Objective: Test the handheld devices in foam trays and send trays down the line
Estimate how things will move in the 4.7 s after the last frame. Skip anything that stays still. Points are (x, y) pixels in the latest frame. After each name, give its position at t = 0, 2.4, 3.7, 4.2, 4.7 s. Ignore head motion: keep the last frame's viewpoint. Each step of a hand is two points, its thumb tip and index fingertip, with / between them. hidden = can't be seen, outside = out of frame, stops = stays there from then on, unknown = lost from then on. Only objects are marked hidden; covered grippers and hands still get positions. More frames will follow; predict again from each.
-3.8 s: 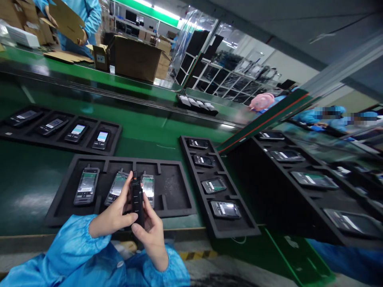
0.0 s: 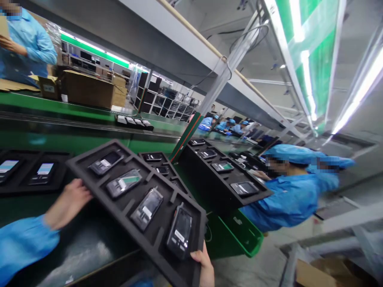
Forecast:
black foam tray with notched dividers: (141, 203) (169, 187) stops
black handheld device: (180, 231) (185, 207) stops
black four-slot foam tray: (21, 173) (50, 202) (84, 213) stops
black handheld device: hidden outside hidden hidden (23, 212)
black handheld device: (6, 169) (32, 199) (69, 210) stops
black handheld device: (43, 173) (71, 196) (99, 206) stops
black handheld device: hidden (106, 194) (130, 205) stops
left hand: (98, 178)/(104, 178) (77, 225)/(92, 214) unknown
right hand: (191, 248)/(195, 224) (128, 206)/(127, 198) (123, 222)/(132, 198) (124, 214)/(132, 195) (124, 209)/(132, 195)

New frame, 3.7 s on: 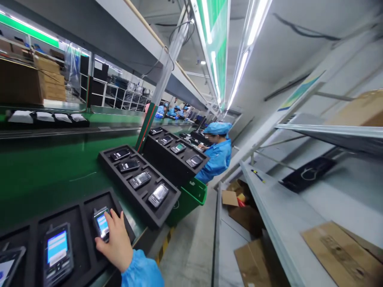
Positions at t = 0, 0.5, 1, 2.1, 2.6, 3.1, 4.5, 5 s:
black handheld device: hidden hidden outside (32, 262) (39, 267) (37, 284) outside outside
right hand: (97, 244)/(102, 212) (96, 234)/(101, 208) (96, 228)/(102, 208) outside outside/(47, 261) outside/(41, 274) (58, 270)/(51, 262) (58, 273)/(47, 275)

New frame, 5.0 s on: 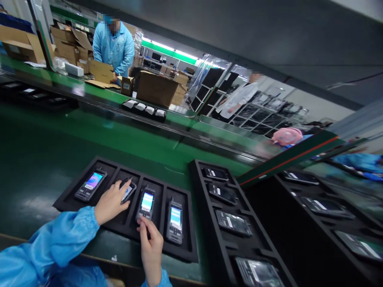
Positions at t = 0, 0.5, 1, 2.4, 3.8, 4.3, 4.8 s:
black handheld device: (127, 191) (122, 197) (119, 197) (124, 196) (120, 196) stops
black handheld device: (145, 205) (145, 205) (145, 205) (145, 205) (130, 215) (129, 213) (131, 215)
left hand: (124, 196)/(128, 178) (123, 189)/(124, 180) (116, 186)/(111, 179) (124, 203)/(122, 180) (135, 203)/(135, 184) (130, 205)/(127, 182) (130, 228)/(130, 187)
right hand: (142, 224)/(137, 217) (119, 210)/(119, 200) unknown

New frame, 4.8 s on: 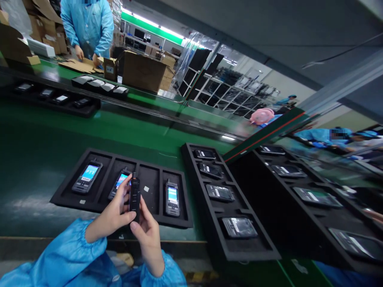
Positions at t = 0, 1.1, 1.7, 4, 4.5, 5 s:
black handheld device: (135, 199) (145, 192) (152, 195) stops
black handheld device: (172, 198) (172, 198) (172, 198) (139, 216) (136, 210) (147, 215)
left hand: (136, 210)/(129, 174) (150, 201)/(143, 175) (156, 200)/(150, 177) (145, 193)/(144, 184) (135, 186)/(133, 176) (145, 199)/(142, 178)
right hand: (132, 222)/(140, 196) (148, 208)/(149, 191) (156, 208)/(156, 192) (153, 229)/(146, 224) (150, 231)/(150, 202) (155, 243)/(155, 203)

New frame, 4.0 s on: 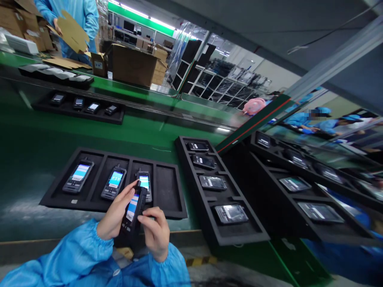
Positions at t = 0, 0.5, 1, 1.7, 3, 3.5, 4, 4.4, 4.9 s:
black handheld device: (133, 210) (130, 205) (141, 209) (139, 202) (172, 197) stops
black foam tray of small-screen devices: (84, 106) (84, 106) (84, 106) (84, 106) (84, 106) (121, 112) (127, 119) (126, 136) (125, 144)
left hand: (136, 188)/(137, 179) (126, 181)/(125, 172) (136, 193)/(134, 173) (141, 216)/(136, 178) (123, 169)/(124, 152) (116, 126)/(115, 120) (124, 130)/(122, 128) (118, 151)/(121, 151) (85, 179)/(94, 168)
right hand: (145, 221)/(137, 217) (142, 224)/(142, 196) (145, 235)/(147, 196) (137, 227)/(145, 198) (177, 197)/(169, 192) unknown

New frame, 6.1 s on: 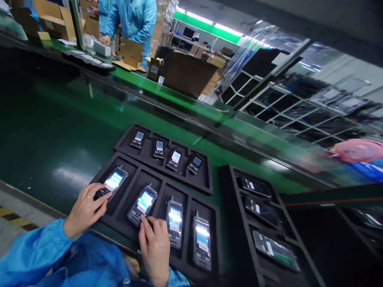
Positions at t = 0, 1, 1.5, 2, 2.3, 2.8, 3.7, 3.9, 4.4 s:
left hand: (103, 200)/(112, 194) (104, 198)/(110, 193) (117, 186)/(121, 176) (114, 187)/(118, 178) (110, 190)/(113, 181) (108, 191)/(111, 185) (148, 226)/(157, 218) (171, 251)/(181, 243) (171, 246)/(178, 239)
right hand: (143, 226)/(140, 215) (144, 225)/(141, 214) (151, 208)/(150, 198) (154, 209)/(152, 199) (153, 211)/(150, 203) (149, 213)/(145, 204) (214, 255)/(216, 241) (213, 267)/(213, 251) (211, 271)/(207, 258)

